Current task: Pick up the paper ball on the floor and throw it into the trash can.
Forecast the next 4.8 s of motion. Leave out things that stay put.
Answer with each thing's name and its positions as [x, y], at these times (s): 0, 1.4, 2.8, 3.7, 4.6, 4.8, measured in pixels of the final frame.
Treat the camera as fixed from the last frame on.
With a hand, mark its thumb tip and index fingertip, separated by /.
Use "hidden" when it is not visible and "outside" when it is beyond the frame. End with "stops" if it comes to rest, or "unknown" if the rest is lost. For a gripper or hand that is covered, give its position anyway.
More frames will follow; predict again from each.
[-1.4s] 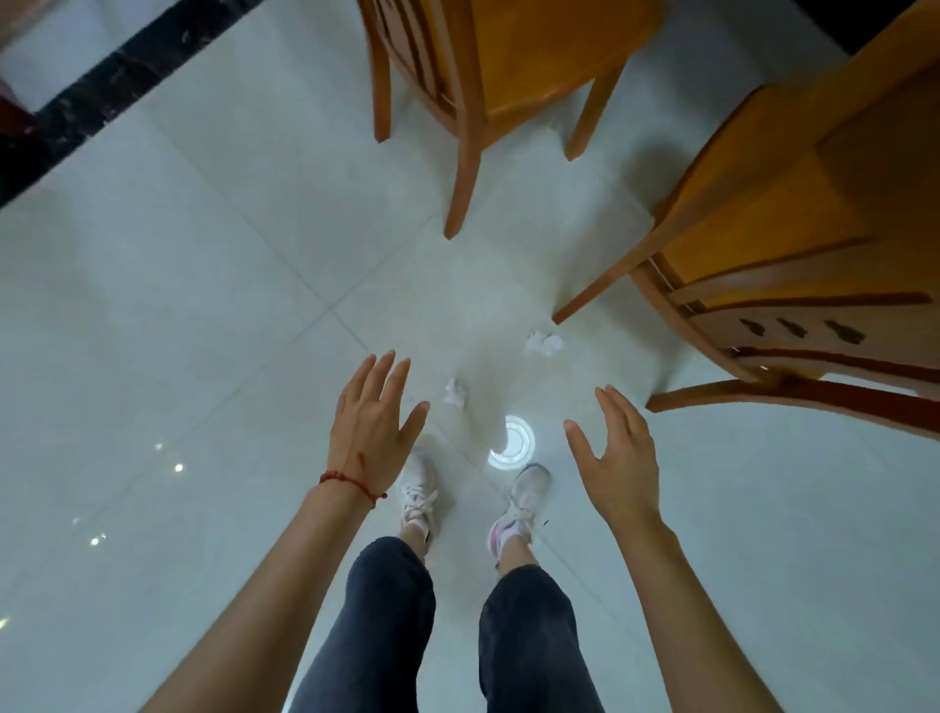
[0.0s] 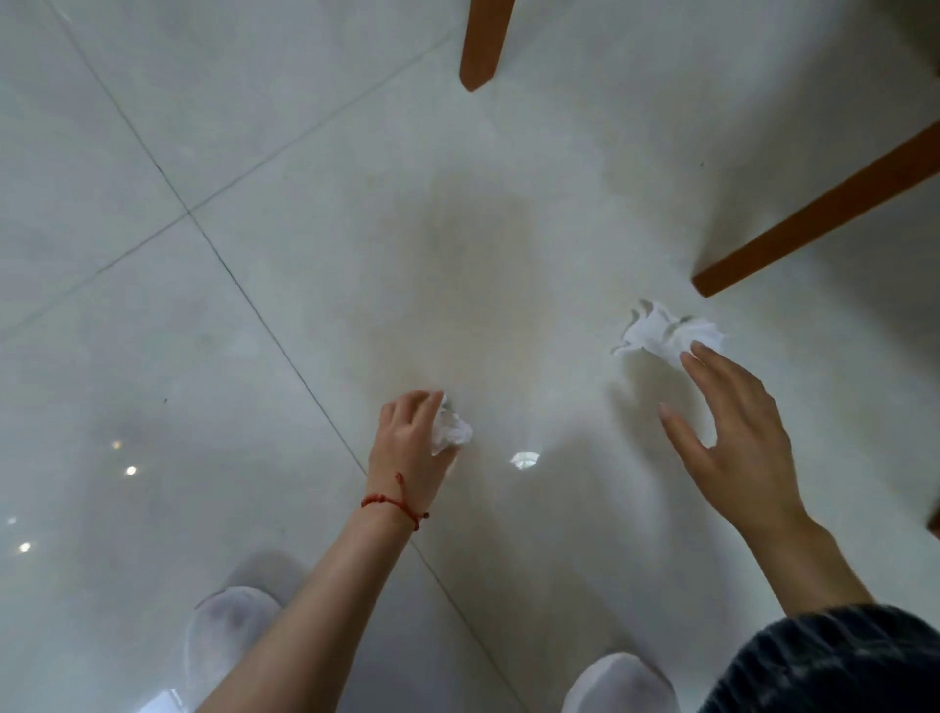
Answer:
crumpled white paper ball: [449, 428] [487, 413] hidden hidden hidden hidden
crumpled white paper ball: [665, 334] [630, 327] hidden hidden hidden hidden
left hand: [455, 443]/[442, 399] [493, 401]/[488, 397] unknown
right hand: [661, 405]/[681, 353] [630, 327]/[627, 309] unknown

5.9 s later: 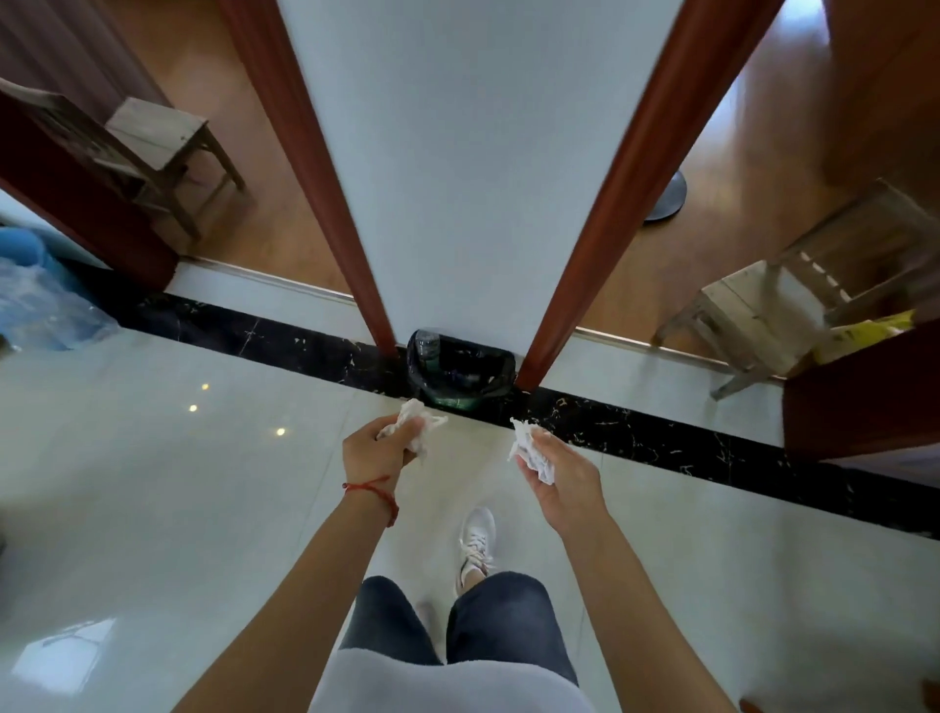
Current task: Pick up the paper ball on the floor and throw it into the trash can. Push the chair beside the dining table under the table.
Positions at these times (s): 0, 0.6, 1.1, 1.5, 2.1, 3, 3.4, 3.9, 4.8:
crumpled white paper ball: [416, 425] [436, 356] [422, 369] [427, 366] [442, 343] [450, 330] [450, 330] hidden hidden
crumpled white paper ball: [532, 451] [512, 405] [493, 382] [479, 372] stops
left hand: [419, 417]/[418, 421] [436, 352]/[434, 348] [423, 365]/[421, 364] [428, 362]/[426, 362] [442, 341]/[441, 350] [439, 364]/[431, 345] [455, 340]/[448, 311] [489, 366]/[498, 336] outside
right hand: [528, 434]/[528, 432] [505, 362]/[502, 358] [484, 346]/[480, 354] [475, 366]/[474, 367] [498, 380]/[495, 381] [496, 369]/[511, 354] [514, 368]/[532, 347] [561, 424]/[595, 412] outside

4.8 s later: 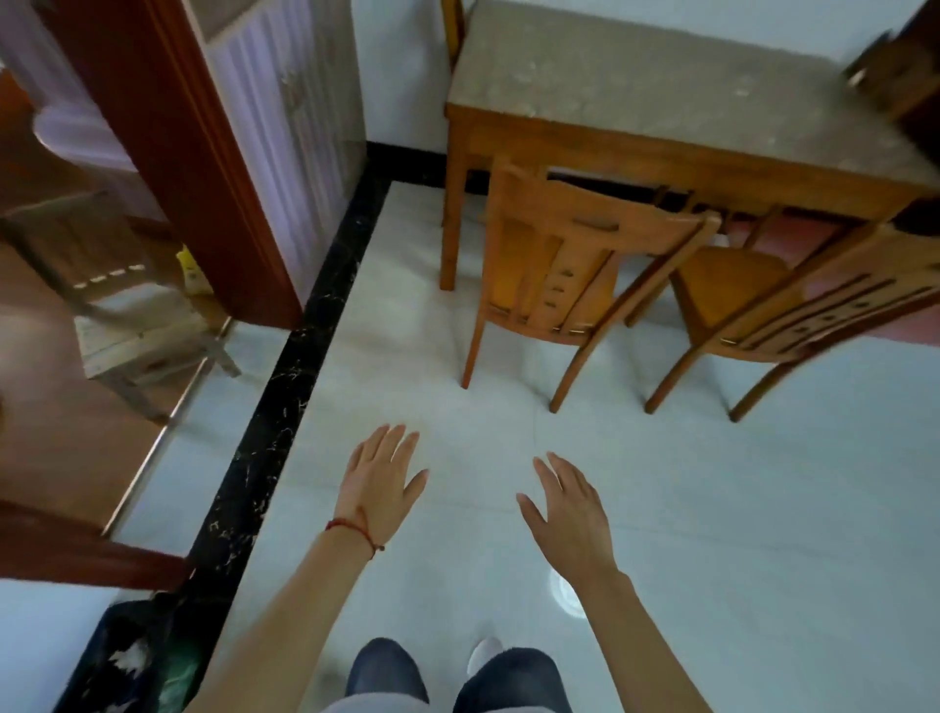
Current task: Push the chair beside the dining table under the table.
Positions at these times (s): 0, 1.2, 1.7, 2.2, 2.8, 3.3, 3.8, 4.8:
wooden dining chair: [558, 279] [558, 279] [552, 287] [550, 290] [550, 286] [558, 264] [562, 246] [557, 236]
left hand: [425, 462]/[413, 425] [564, 242]/[551, 217] [566, 192]/[553, 196] [562, 184]/[554, 202] [574, 174]/[572, 185] [587, 150]/[582, 164] [597, 125]/[596, 137] [586, 98]/[585, 108]
right hand: [521, 489]/[536, 454] [623, 261]/[638, 249] [661, 214]/[650, 224] [650, 202]/[645, 210] [656, 194]/[649, 201] [664, 169]/[661, 176] [667, 141]/[663, 148] [652, 108]/[647, 122]

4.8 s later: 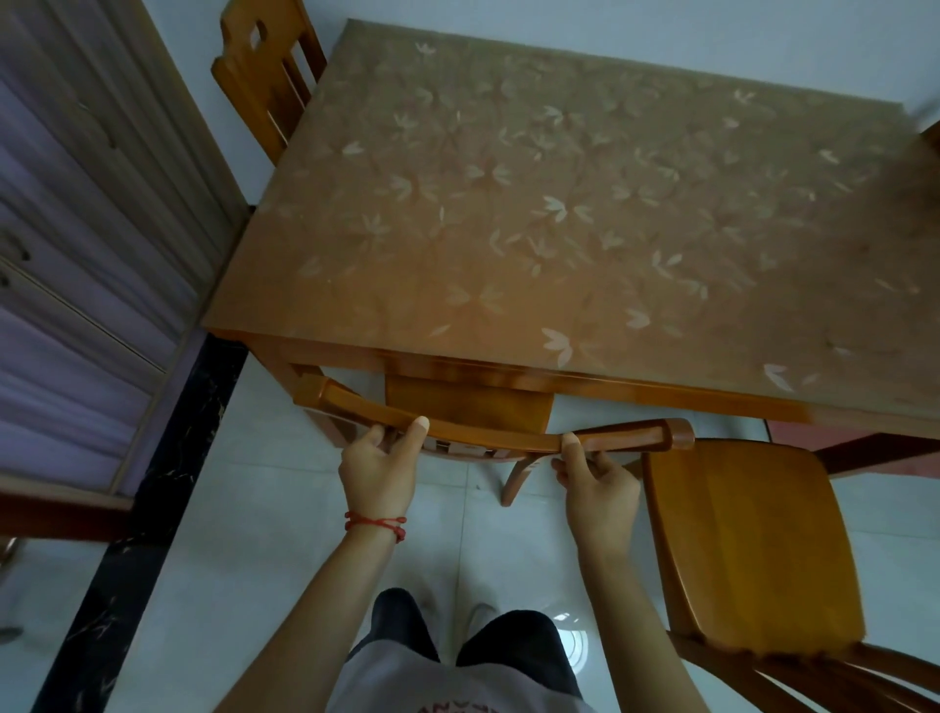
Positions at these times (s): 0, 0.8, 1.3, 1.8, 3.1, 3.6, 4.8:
wooden dining chair: [470, 429] [482, 414] [480, 416] [493, 432] stops
left hand: [419, 415]/[420, 434] [431, 385]/[432, 398] [429, 407]/[426, 399] [513, 491]/[486, 451] outside outside outside
right hand: [568, 435]/[559, 466] [577, 404]/[566, 428] [584, 424]/[572, 424] [611, 508]/[631, 475] outside outside outside

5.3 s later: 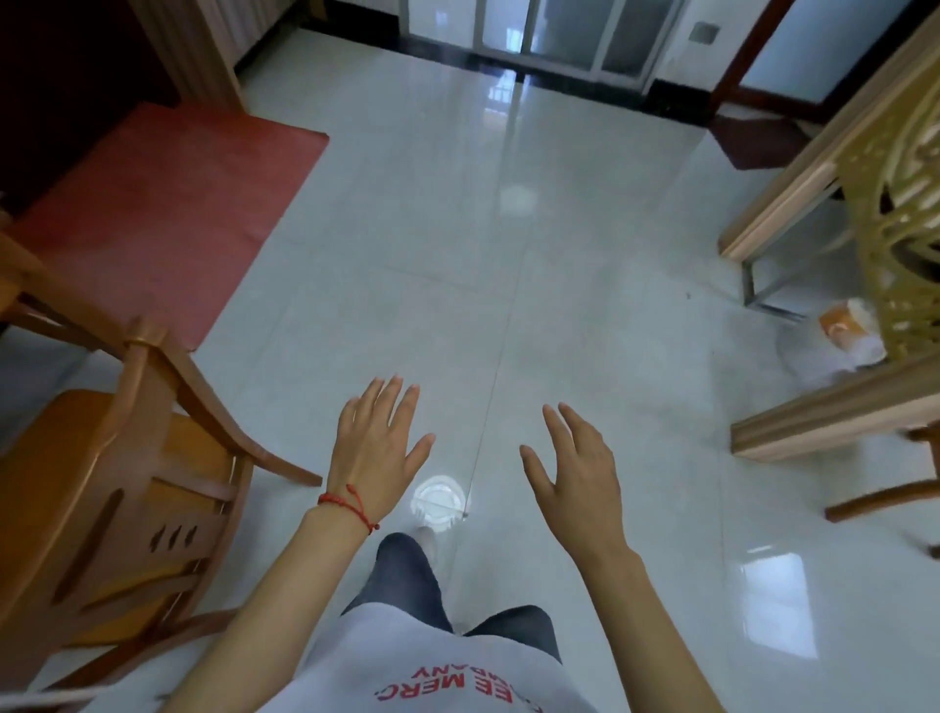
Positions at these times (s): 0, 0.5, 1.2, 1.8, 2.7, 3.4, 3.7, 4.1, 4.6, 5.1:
wooden dining chair: [125, 515] [125, 515] [125, 515] [137, 515] [129, 513] [69, 502] [53, 495] [35, 492] [14, 486] [8, 485]
left hand: [424, 437]/[406, 391] [357, 368]/[322, 332] [224, 524]/[150, 546] outside/[32, 631] outside outside outside outside outside outside
right hand: [526, 449]/[546, 411] [435, 340]/[441, 304] [281, 399]/[250, 366] [115, 436]/[133, 441] [23, 451]/[57, 460] outside outside outside outside outside

